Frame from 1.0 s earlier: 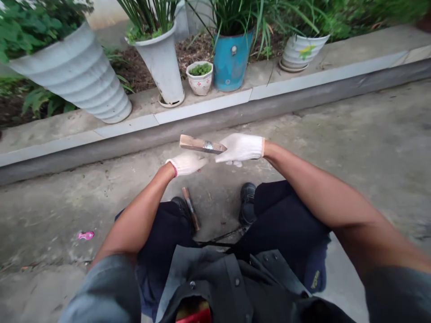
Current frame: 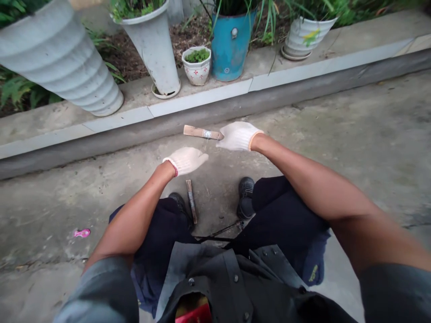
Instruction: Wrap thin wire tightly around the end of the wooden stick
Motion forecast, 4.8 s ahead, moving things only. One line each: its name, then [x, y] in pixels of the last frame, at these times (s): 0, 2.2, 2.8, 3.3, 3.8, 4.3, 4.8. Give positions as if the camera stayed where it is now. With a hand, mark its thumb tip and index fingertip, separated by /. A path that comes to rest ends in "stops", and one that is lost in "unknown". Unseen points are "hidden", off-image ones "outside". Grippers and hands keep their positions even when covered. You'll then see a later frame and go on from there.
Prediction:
wooden stick with wire-wrapped end: [207, 134] hidden [209, 177] [210, 141] [214, 173] [208, 148] [209, 166]
thin metal wire: [207, 137] [206, 141] [208, 175] [209, 143] [214, 171] [207, 149] [208, 148]
left hand: [209, 156]/[197, 168] [210, 160]/[200, 171] [207, 159]/[200, 166] [215, 163]/[204, 176] [211, 159]/[203, 169] [212, 163]/[202, 173] unknown

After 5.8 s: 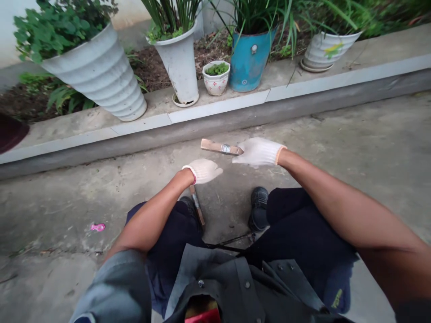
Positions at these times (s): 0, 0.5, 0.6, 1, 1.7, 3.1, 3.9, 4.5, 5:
wooden stick with wire-wrapped end: [226, 148] [227, 187] [225, 190] [227, 161] [215, 133] [222, 149] [220, 152] stops
thin metal wire: [225, 151] [227, 185] [223, 188] [225, 161] [214, 138] [221, 150] [219, 153] [224, 173] [221, 156]
left hand: [222, 170]/[213, 177] [223, 167]/[212, 177] [226, 168]/[213, 178] [226, 174]/[219, 179] [219, 158]/[210, 172] [215, 163]/[210, 169] [222, 171]/[211, 177] [216, 165]/[207, 172] [220, 169]/[210, 176]
right hand: [233, 162]/[242, 163] [243, 197]/[249, 193] [240, 197]/[245, 191] [238, 170]/[239, 169] [222, 143]/[229, 142] [229, 164]/[234, 163] [235, 162]/[235, 160] unknown

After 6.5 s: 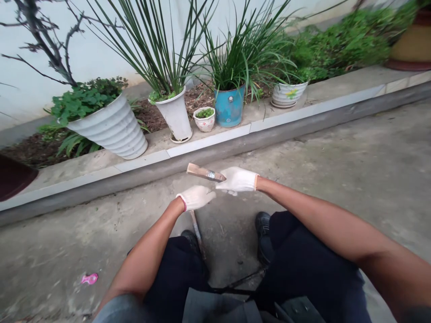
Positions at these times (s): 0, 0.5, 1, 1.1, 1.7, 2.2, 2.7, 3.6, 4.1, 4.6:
wooden stick with wire-wrapped end: [211, 175] [224, 216] [213, 181] [213, 181] [213, 181] [213, 180] [223, 219] [226, 217] [218, 182] [223, 192]
thin metal wire: [211, 177] [222, 213] [212, 183] [213, 183] [222, 203] [213, 183] [221, 217] [222, 213] [217, 183] hidden
left hand: [215, 195]/[209, 204] [215, 193]/[207, 203] [219, 202]/[211, 211] [217, 199]/[210, 208] [213, 198]/[206, 206] [212, 198]/[208, 206] [212, 197]/[205, 204] [214, 194]/[207, 203] [225, 197]/[216, 208] [219, 189]/[217, 201]
right hand: [216, 189]/[222, 189] [244, 217]/[244, 213] [223, 192]/[230, 190] [221, 195]/[229, 192] unknown

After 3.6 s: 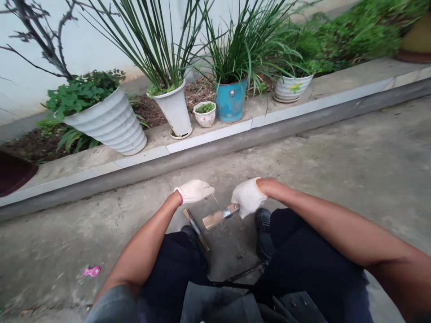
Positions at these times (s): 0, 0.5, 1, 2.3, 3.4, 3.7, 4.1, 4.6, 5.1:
wooden stick with wire-wrapped end: [226, 214] [219, 178] [223, 188] [221, 176] [226, 196] [216, 173] [218, 178] [225, 197] [217, 166]
thin metal wire: [222, 209] [217, 179] hidden [220, 179] [223, 196] [215, 178] [219, 178] [222, 199] [217, 169]
left hand: [214, 190]/[207, 199] [225, 193]/[216, 204] [219, 185]/[217, 197] [222, 195]/[211, 209] [219, 199]/[214, 202] [220, 199]/[212, 205] [214, 192]/[211, 196] [217, 198]/[211, 204] [219, 191]/[213, 202]
right hand: [243, 217]/[244, 211] [233, 185]/[233, 181] [232, 191]/[231, 189] [233, 182]/[238, 181] [241, 200]/[239, 198] [224, 183]/[231, 182] [225, 193]/[231, 191] [239, 201]/[239, 197] [220, 182]/[228, 182]

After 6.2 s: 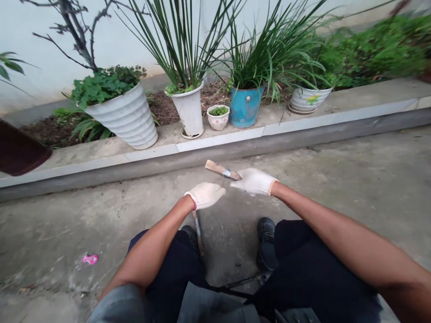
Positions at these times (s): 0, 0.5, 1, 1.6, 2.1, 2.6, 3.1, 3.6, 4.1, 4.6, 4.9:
wooden stick with wire-wrapped end: [227, 173] [228, 222] [223, 178] [229, 212] [223, 183] [225, 178] [228, 213] [223, 184] [231, 196] [229, 200] [226, 175]
thin metal wire: [226, 177] [225, 214] [222, 180] [225, 207] [222, 185] [226, 179] [227, 211] [221, 187] [230, 196] [228, 200] [226, 181]
left hand: [224, 191]/[216, 200] [221, 200]/[213, 205] [224, 198]/[218, 199] [221, 193]/[213, 201] [225, 200]/[216, 207] [226, 198]/[219, 206] [220, 202]/[218, 196] [222, 199]/[214, 208] [221, 197]/[217, 203] [228, 208]/[217, 215] [232, 196]/[222, 205]
right hand: [230, 185]/[239, 187] [244, 227]/[247, 221] [231, 188]/[236, 189] [245, 224]/[249, 220] [236, 194]/[238, 193] [228, 192]/[236, 192] [246, 219]/[249, 216] [232, 191]/[237, 191] [238, 210]/[241, 209] [242, 205]/[241, 202] [233, 186]/[240, 187]

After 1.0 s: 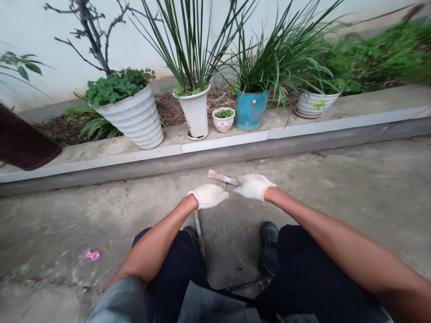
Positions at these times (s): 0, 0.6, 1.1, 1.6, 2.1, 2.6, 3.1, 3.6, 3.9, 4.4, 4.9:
wooden stick with wire-wrapped end: [227, 179] [232, 214] [226, 185] [229, 179] [232, 215] [227, 186] [235, 198] [233, 202] [230, 177] [229, 181] [228, 184]
wooden stick wound with wire: [199, 231] [199, 230] [200, 233] [198, 234] [199, 229] [201, 231] [206, 230] [208, 230] [206, 229] stops
thin metal wire: [226, 182] [228, 208] [226, 187] [230, 181] [230, 213] [225, 189] [233, 198] [231, 202] [230, 182] [231, 211] [227, 187]
left hand: [227, 199]/[222, 201] [225, 194]/[216, 202] [228, 202]/[220, 208] [229, 200]/[222, 207] [224, 203]/[222, 198] [226, 200]/[217, 209] [224, 198]/[220, 204] [231, 209]/[220, 216] [236, 198]/[225, 207] [224, 202]/[217, 205] [230, 199]/[222, 205]
right hand: [234, 190]/[240, 191] [249, 226]/[253, 222] [240, 196]/[242, 196] [232, 193]/[240, 194] [249, 221]/[252, 218] [236, 193]/[241, 193] [242, 212]/[244, 211] [245, 207]/[244, 205] [237, 188]/[243, 190] unknown

